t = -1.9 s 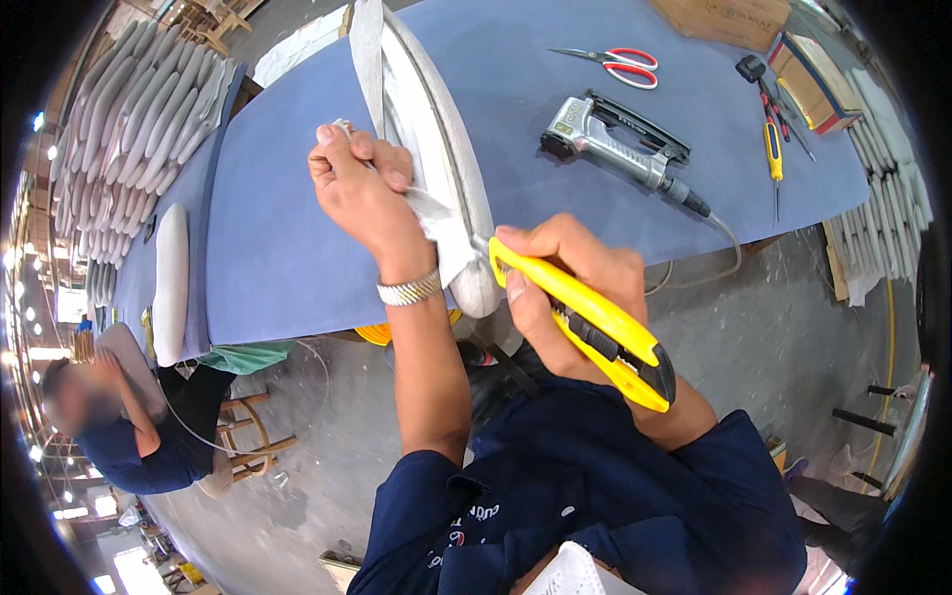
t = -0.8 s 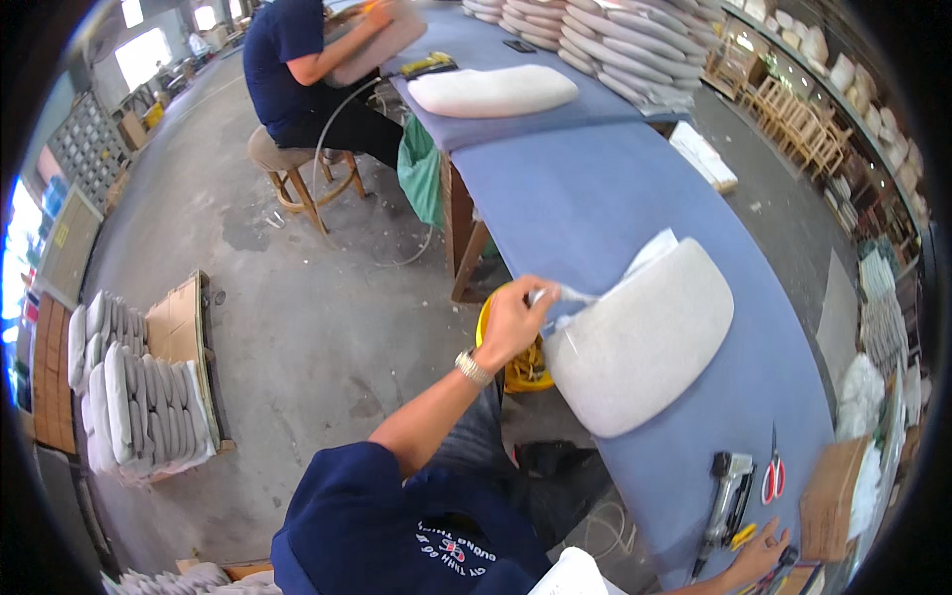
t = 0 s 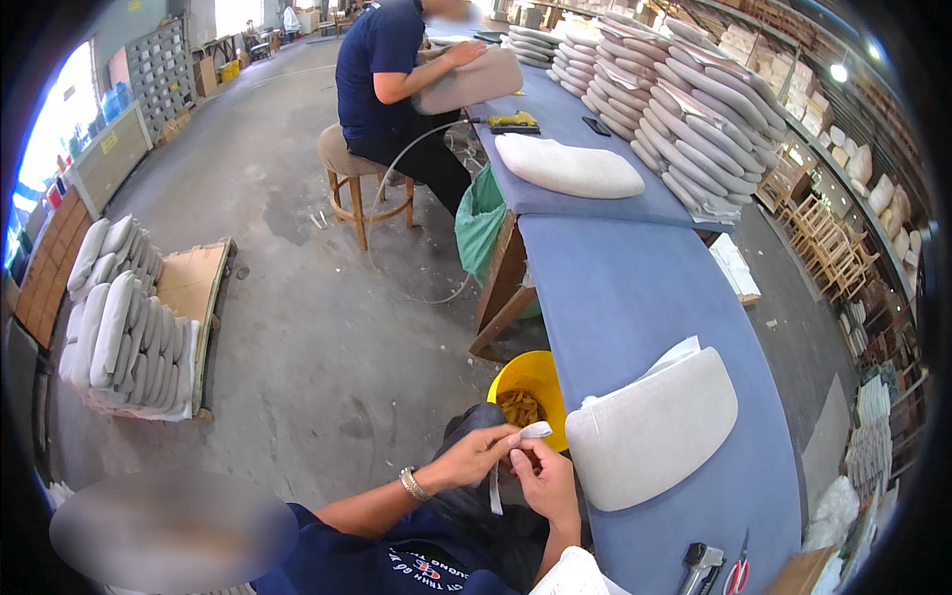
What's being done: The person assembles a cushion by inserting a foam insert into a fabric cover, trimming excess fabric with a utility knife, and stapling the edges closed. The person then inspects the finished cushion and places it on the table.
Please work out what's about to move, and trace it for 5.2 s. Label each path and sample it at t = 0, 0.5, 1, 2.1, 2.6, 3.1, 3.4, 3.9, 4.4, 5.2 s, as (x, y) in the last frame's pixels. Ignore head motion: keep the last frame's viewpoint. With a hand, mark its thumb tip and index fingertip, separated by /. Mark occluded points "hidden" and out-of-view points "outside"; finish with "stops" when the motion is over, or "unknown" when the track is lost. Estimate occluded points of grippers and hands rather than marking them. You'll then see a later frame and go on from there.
light grey cushion with trimmed edge: (654, 428) (654, 428) (654, 428) (657, 440) (658, 425) (745, 352) (809, 275) (710, 366) (713, 389) (704, 390)
strip of excess fabric: (513, 443) (494, 431) hidden hidden hidden hidden hidden hidden hidden hidden
left hand: (518, 441)/(527, 445) (497, 413)/(503, 418) (514, 449)/(511, 444) (493, 468)/(496, 467) (471, 443)/(470, 448) (425, 429)/(426, 433) (444, 417)/(444, 423) (644, 343)/(640, 290) (664, 383)/(659, 347) (683, 348)/(669, 346)
right hand: (512, 460)/(513, 444) (660, 540)/(665, 527) (672, 503)/(675, 499) (715, 466)/(713, 466) (688, 458)/(683, 460) (757, 368)/(772, 354) (815, 361)/(825, 305) (695, 406)/(719, 392) (728, 413)/(733, 417) (761, 451)/(754, 456)

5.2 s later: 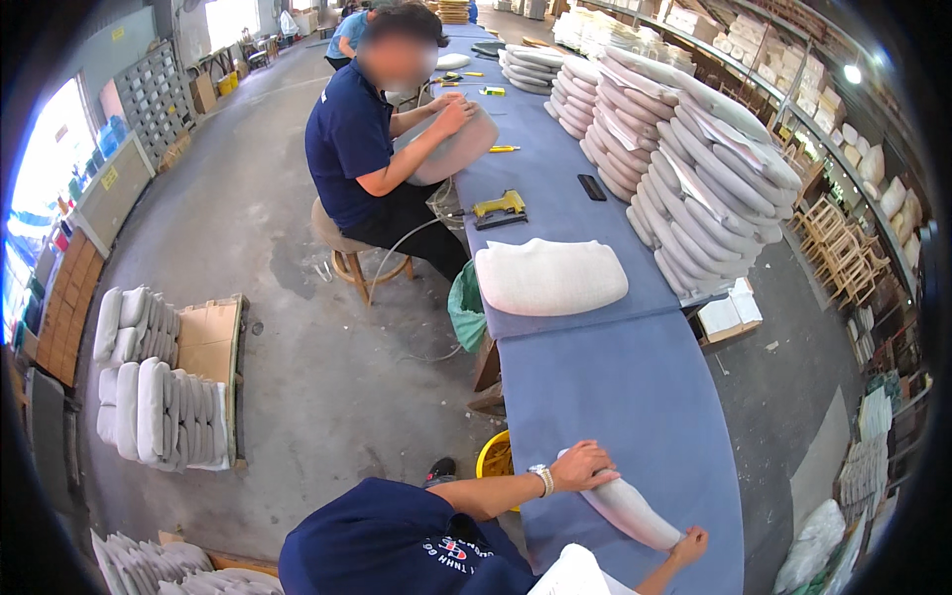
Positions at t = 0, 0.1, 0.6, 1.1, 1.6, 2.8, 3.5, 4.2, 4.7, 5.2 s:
light grey cushion with trimmed edge: (628, 509) (630, 514) (622, 515) (575, 531) (572, 532) (614, 515) (614, 519) (614, 516) (612, 510) (647, 560)
left hand: (615, 479)/(609, 468) (608, 478)/(603, 472) (584, 472)/(589, 469) (522, 488)/(521, 473) (516, 474)/(508, 472) (639, 505)/(634, 489) (634, 496)/(636, 480) (673, 476)/(663, 464) (641, 504)/(643, 475) (611, 574)/(642, 544)
right hand: (699, 529)/(694, 531) (698, 537)/(694, 539) (680, 541)/(674, 544) (636, 569)/(631, 570) (641, 572)/(624, 571) (611, 532)/(640, 510) (599, 537)/(636, 523) (596, 535)/(638, 522) (593, 533)/(622, 515) (667, 559)/(694, 547)

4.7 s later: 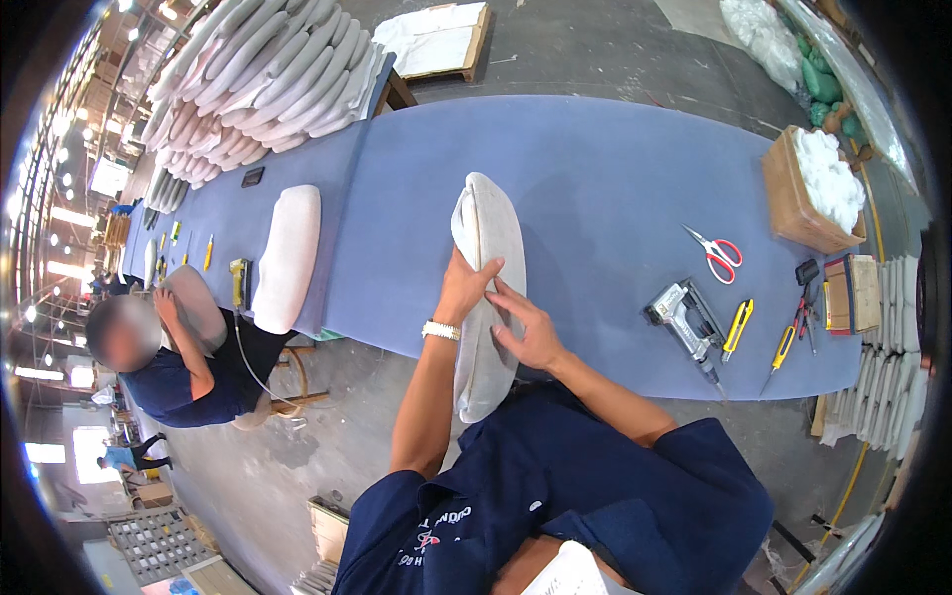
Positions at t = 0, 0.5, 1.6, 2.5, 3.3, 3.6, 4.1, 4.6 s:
light grey cushion with trimmed edge: (488, 295) (569, 279) (539, 304) (561, 322) (362, 289) (420, 260) (428, 261) (438, 260)
left hand: (501, 257)/(478, 238) (566, 326)/(549, 274) (461, 382)/(463, 361) (478, 364)/(466, 358) (305, 337)/(321, 327) (249, 283)/(262, 263) (277, 324)/(291, 318) (290, 313)/(306, 311)
right hand: (499, 329)/(495, 288) (585, 253)/(583, 214) (602, 184)/(603, 182) (659, 249)/(663, 234) (463, 180)/(467, 164) (492, 251)/(502, 241) (448, 364)/(460, 357) (496, 316)/(496, 309)

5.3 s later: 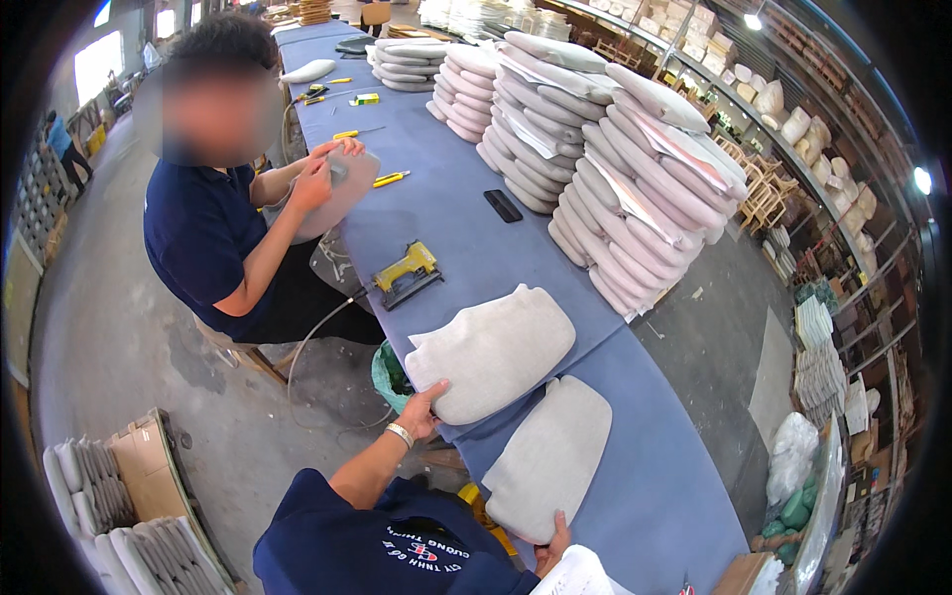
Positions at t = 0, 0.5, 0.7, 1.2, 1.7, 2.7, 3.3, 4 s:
light grey cushion with trimmed edge: (549, 460) (635, 418) (697, 350) (495, 410) (476, 312) (459, 316) stops
light grey cushion: (491, 354) (500, 385) (499, 383) (500, 394) (500, 394) (500, 394) (508, 388) (513, 391)
left hand: (447, 383)/(446, 382) (459, 428)/(453, 414) (448, 413)/(436, 402) (360, 427)/(381, 407) (421, 340)/(423, 344) (406, 342)/(401, 347) (421, 370)/(434, 378) (402, 351)/(396, 358)
right hand: (559, 514)/(554, 510) (624, 508)/(616, 494) (685, 489)/(689, 466) (612, 394)/(613, 338) (540, 383)/(547, 352) (540, 537)/(537, 534) (512, 422)/(506, 428) (501, 453)/(499, 457)

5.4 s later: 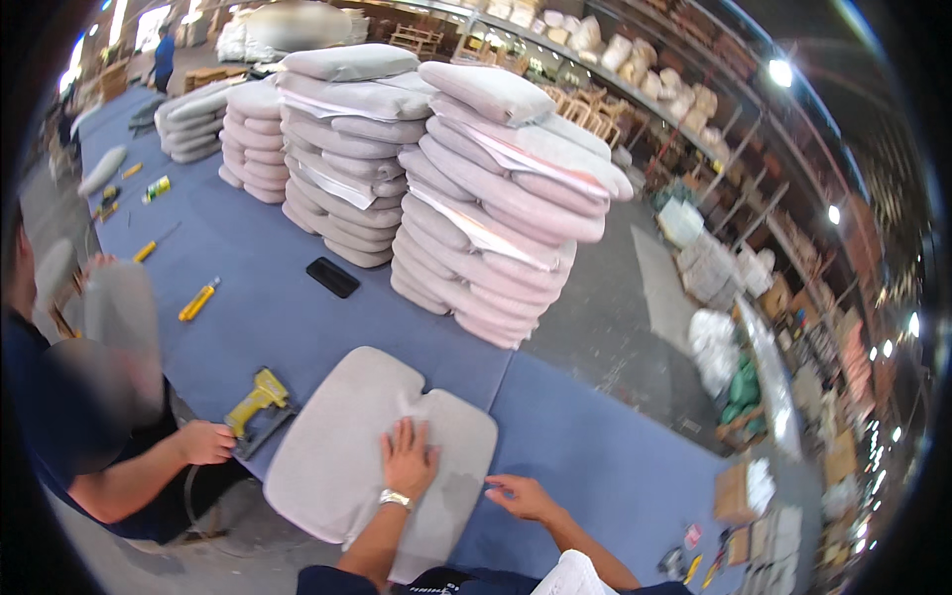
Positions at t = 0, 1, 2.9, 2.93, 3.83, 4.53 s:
grey cushion with open cover: (488, 92) (528, 117) (680, 586) (679, 585) (675, 560) (714, 547)
left hand: (433, 450)/(417, 423) (437, 443)/(422, 420) (666, 549)/(657, 537) (668, 545)/(657, 535) (713, 496)/(694, 509) (732, 495)/(717, 512)
right hand: (486, 492)/(484, 476) (584, 143)/(584, 118) (704, 585)/(705, 569) (701, 585)/(703, 569) outside (673, 547)/(680, 531)

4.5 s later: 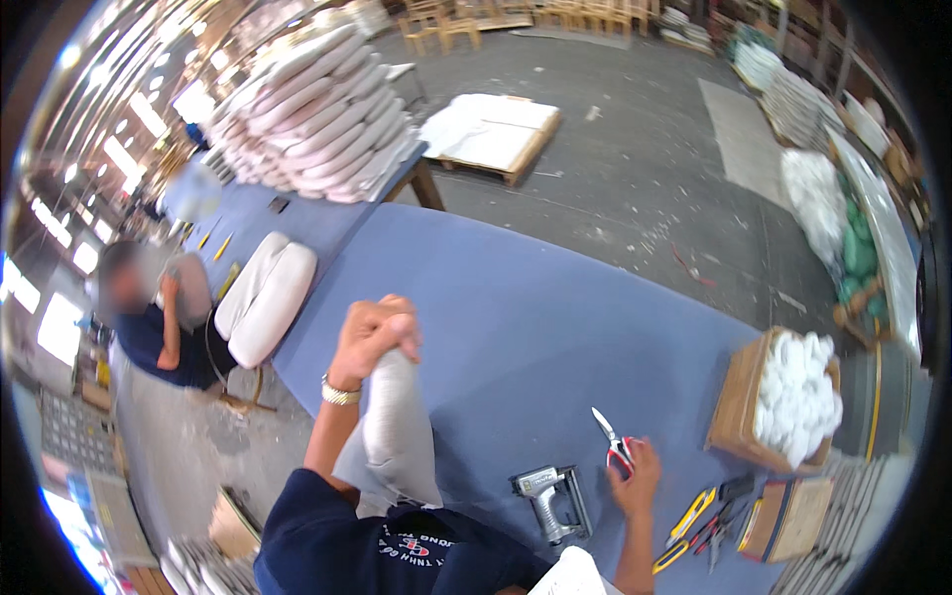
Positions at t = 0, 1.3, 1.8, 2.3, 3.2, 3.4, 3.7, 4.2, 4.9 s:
grey cushion with open cover: (396, 428) (301, 429) (348, 430) (374, 455) (408, 432) (385, 442) (392, 442) (353, 434) (365, 447)
red-handled scissors: (616, 445) hidden hidden (679, 461) stops
left hand: (410, 318)/(412, 354) (285, 330)/(301, 364) (280, 377)/(297, 391) (289, 427)/(306, 431) (399, 447)/(408, 411) (405, 425)/(374, 357) (374, 409)/(375, 374) (315, 392)/(335, 362) (346, 430)/(327, 378)
right hand: (618, 471)/(639, 447) (531, 395)/(544, 384) (381, 396)/(396, 392) (464, 428)/(472, 424) (388, 331)/(394, 318) (389, 335)/(382, 315) (401, 347)/(391, 320) (354, 384)/(338, 343) (402, 410)/(400, 411)

